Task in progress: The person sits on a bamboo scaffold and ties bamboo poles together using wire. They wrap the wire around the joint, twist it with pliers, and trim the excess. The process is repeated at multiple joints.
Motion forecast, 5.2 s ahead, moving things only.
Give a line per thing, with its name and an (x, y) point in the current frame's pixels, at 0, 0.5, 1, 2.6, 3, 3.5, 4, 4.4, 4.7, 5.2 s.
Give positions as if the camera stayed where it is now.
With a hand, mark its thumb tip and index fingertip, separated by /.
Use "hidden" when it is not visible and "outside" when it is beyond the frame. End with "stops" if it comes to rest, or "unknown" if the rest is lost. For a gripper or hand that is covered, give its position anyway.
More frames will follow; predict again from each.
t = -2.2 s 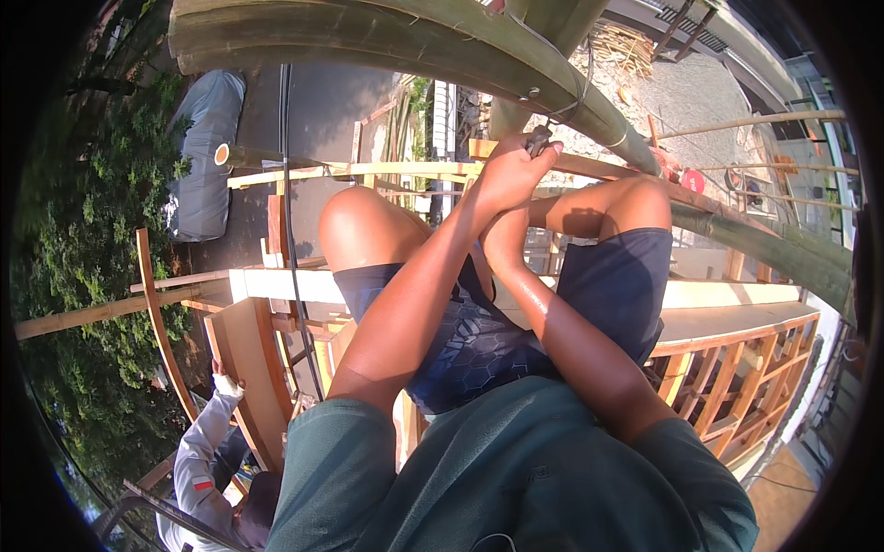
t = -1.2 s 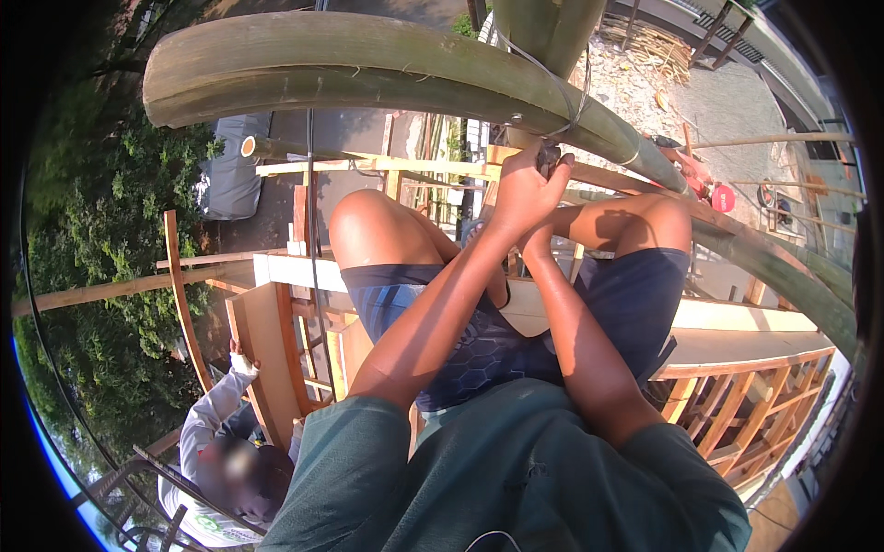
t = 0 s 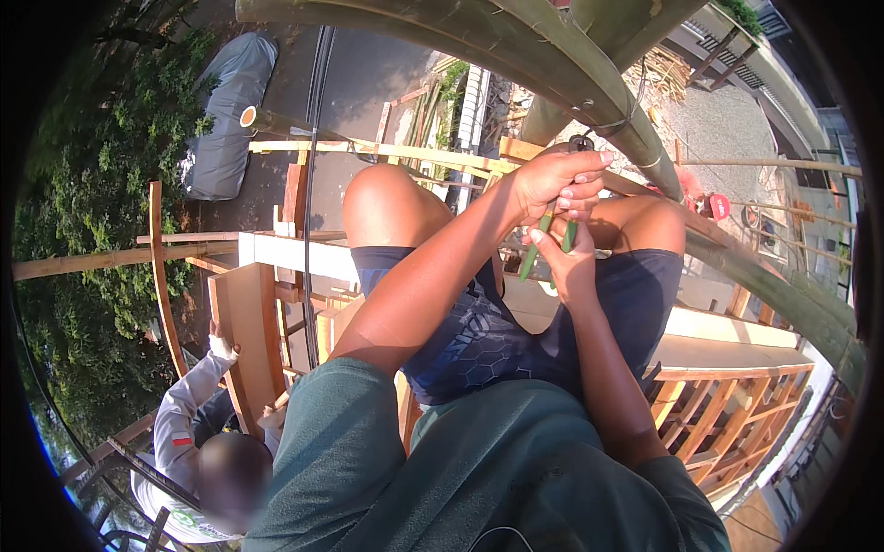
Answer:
green-handled pliers: (559, 207) (543, 227) (533, 210) (577, 166) (553, 160) (554, 222) (577, 197) (561, 218) (572, 192) (563, 212)
left hand: (609, 154)/(576, 177) (583, 154)/(551, 177) (577, 151)/(547, 175) (583, 176)/(569, 169) (587, 159)/(583, 158) (598, 165)/(573, 188) (610, 160)/(597, 177) (614, 162)/(581, 185) (605, 154)/(594, 178) (599, 163)/(566, 188)
right hand: (536, 228)/(532, 225) (504, 249)/(512, 258) (510, 227)/(526, 221) (486, 171)/(494, 159) (511, 186)/(524, 173) (548, 266)/(544, 254) (542, 227)/(563, 211) (535, 249)/(534, 249) (539, 237)/(563, 217) (543, 252)/(531, 239)

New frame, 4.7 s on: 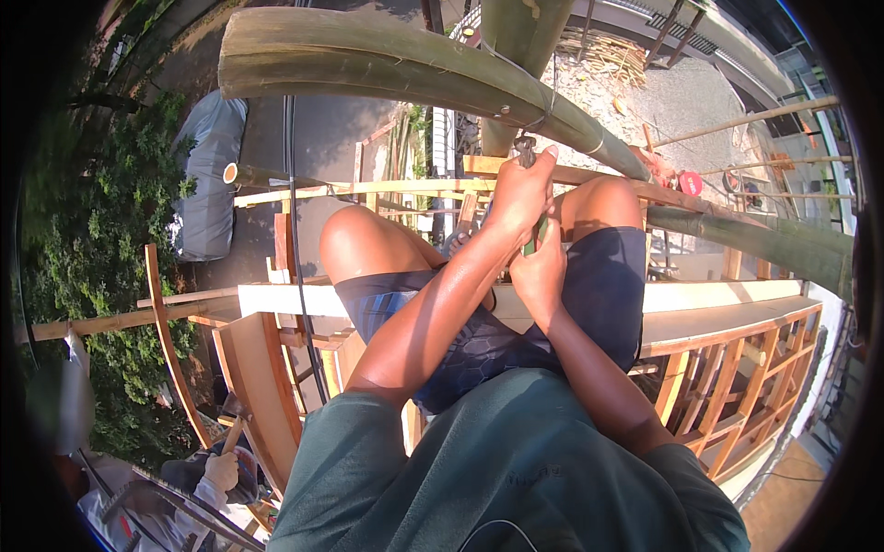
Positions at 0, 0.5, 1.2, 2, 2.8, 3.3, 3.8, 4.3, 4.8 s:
green-handled pliers: (530, 193) (524, 213) (516, 221) (517, 223) (519, 226) (516, 226) (522, 207) (511, 224) (516, 218)
left hand: (552, 152)/(546, 176) (546, 161)/(521, 191) (533, 165)/(529, 197) (533, 173)/(525, 203) (529, 166)/(519, 204) (533, 180)/(533, 190) (542, 163)/(538, 199) (530, 171)/(522, 202) (521, 178)/(528, 184)
right hand: (510, 242)/(528, 220) (513, 254)/(501, 245) (524, 275)/(515, 264) (531, 285)/(519, 274) (521, 283)/(505, 278) (522, 295)/(512, 277) (531, 264)/(547, 238) (516, 285)/(512, 262) (548, 282)/(531, 286)

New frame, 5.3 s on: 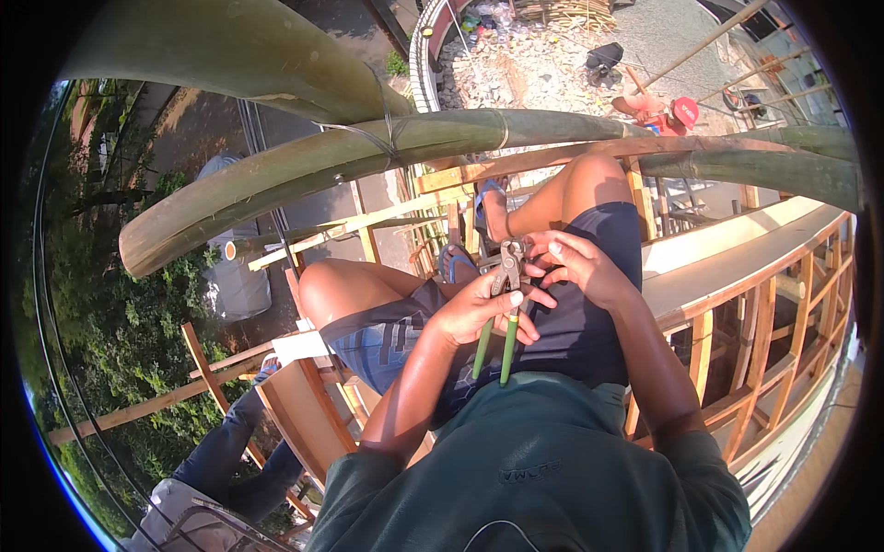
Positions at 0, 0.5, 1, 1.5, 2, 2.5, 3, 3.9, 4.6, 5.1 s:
green-handled pliers: (503, 306) (498, 323) (504, 325) (489, 322) (481, 321) (454, 301) (479, 310) (470, 313) (520, 286) (706, 262)
left hand: (518, 286)/(537, 270) (511, 316)/(514, 295) (513, 327)/(528, 298) (478, 303)/(504, 301) (462, 286)/(499, 290) (424, 272)/(456, 280) (462, 288)/(511, 309) (450, 292)/(488, 321) (555, 295)/(537, 288) (563, 232)/(562, 230)
right hand: (548, 248)/(529, 246) (515, 285)/(502, 278) (520, 293)/(511, 289) (511, 286)/(501, 282) (516, 278)/(504, 274) (527, 327)/(525, 339) (553, 201)/(535, 199) (648, 52)/(635, 59) (522, 317)/(520, 286) (691, 284)/(699, 273)

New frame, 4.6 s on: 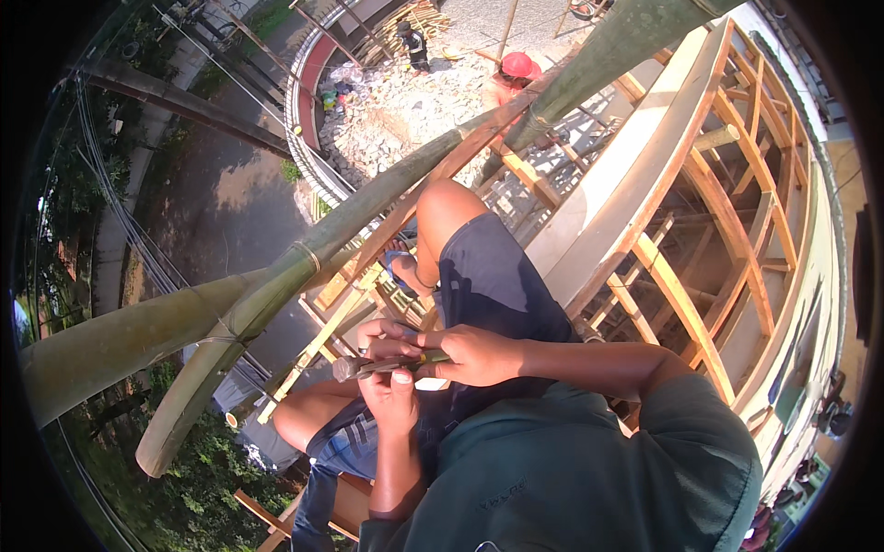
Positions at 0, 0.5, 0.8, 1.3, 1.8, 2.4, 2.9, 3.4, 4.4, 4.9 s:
green-handled pliers: (401, 363) (582, 208) (663, 300) (659, 283) (617, 232) (490, 360) (689, 217) (591, 404) (582, 455) (613, 469)
length of tie wire: hidden hidden hidden (670, 271) (618, 202) (451, 448) (324, 379) (322, 514) (317, 530) (312, 516)
left hand: (400, 372)/(408, 360) (403, 302)/(415, 292) (411, 299)/(424, 303) (404, 307)/(419, 310) (449, 298)/(436, 261) (456, 474)/(421, 471) (269, 546)/(249, 522) outside (406, 540)/(441, 540) (413, 528)/(427, 524)
right hand: (428, 379)/(419, 352) (589, 240)/(592, 224) (660, 290)/(663, 294) (651, 280)/(655, 280) (615, 279)/(621, 255) (484, 386)/(458, 358) (701, 261)/(667, 243) (561, 527)/(523, 542) (567, 520)/(518, 540) (539, 551)/outside

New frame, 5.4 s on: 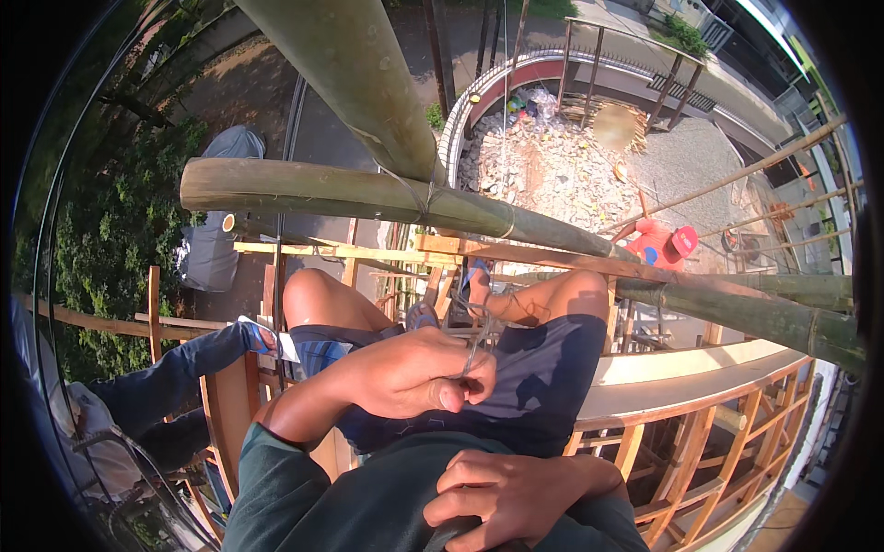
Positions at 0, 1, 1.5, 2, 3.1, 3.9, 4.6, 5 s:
green-handled pliers: (463, 535) (457, 506) stops
length of tie wire: (483, 331) (531, 412) (460, 332) (567, 371) (707, 276) (591, 188) (630, 180) (628, 172)
left hand: (455, 427)/(474, 398) (519, 412)/(498, 390) (426, 340)/(430, 327) (356, 301)/(314, 298) (449, 313)/(453, 282) (463, 280)/(470, 271) (513, 209)/(499, 171) (523, 233)/(523, 245)
right hand: outside/(474, 551) (535, 426)/(540, 387) (526, 387)/(515, 359) (681, 399)/(685, 393) (801, 426)/(801, 413) (688, 211)/(682, 199) (736, 241)/(730, 226) (697, 234)/(690, 224)

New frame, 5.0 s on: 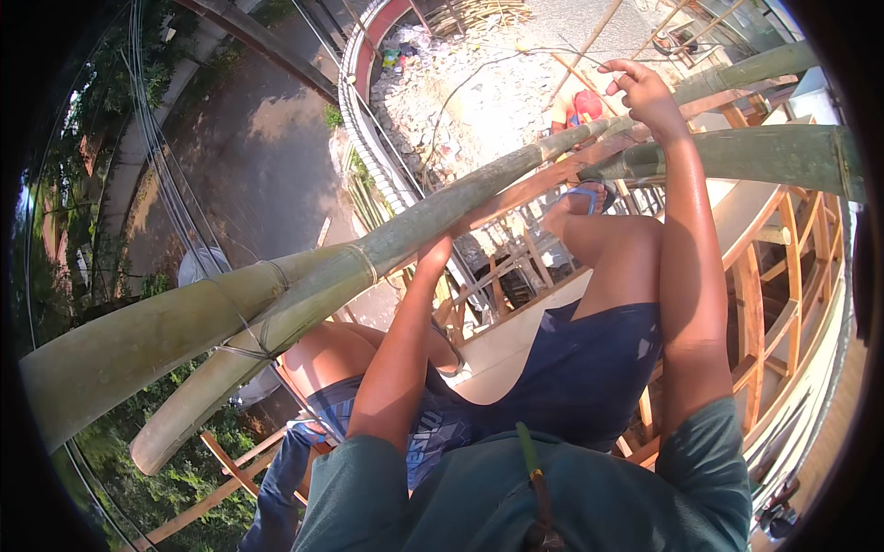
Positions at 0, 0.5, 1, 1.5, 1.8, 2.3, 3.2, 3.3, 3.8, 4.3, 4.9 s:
length of tie wire: (483, 66) (536, 183) (512, 193) (512, 193) (500, 200) (500, 194) (496, 196) (494, 199) (494, 205) (492, 214) (486, 224)
left hand: (430, 206)/(440, 216) (548, 303)/(539, 325) (560, 320)/(562, 315) (576, 344)/(583, 328) (570, 321)/(574, 311) (499, 203)/(515, 208) (498, 199)/(511, 232) (498, 200)/(510, 233) (502, 205)/(510, 236) (500, 212)/(510, 243) (476, 244)/(473, 241)
right hand: (613, 77)/(596, 71) (551, 200)/(553, 197) (525, 208)/(521, 204) (494, 215)/(505, 207) (503, 219)/(506, 218) (519, 214)/(512, 211) (540, 203)/(538, 195) (537, 204)/(535, 197) (515, 184)/(510, 180) (525, 186)/(510, 187) (507, 177)/(487, 165)

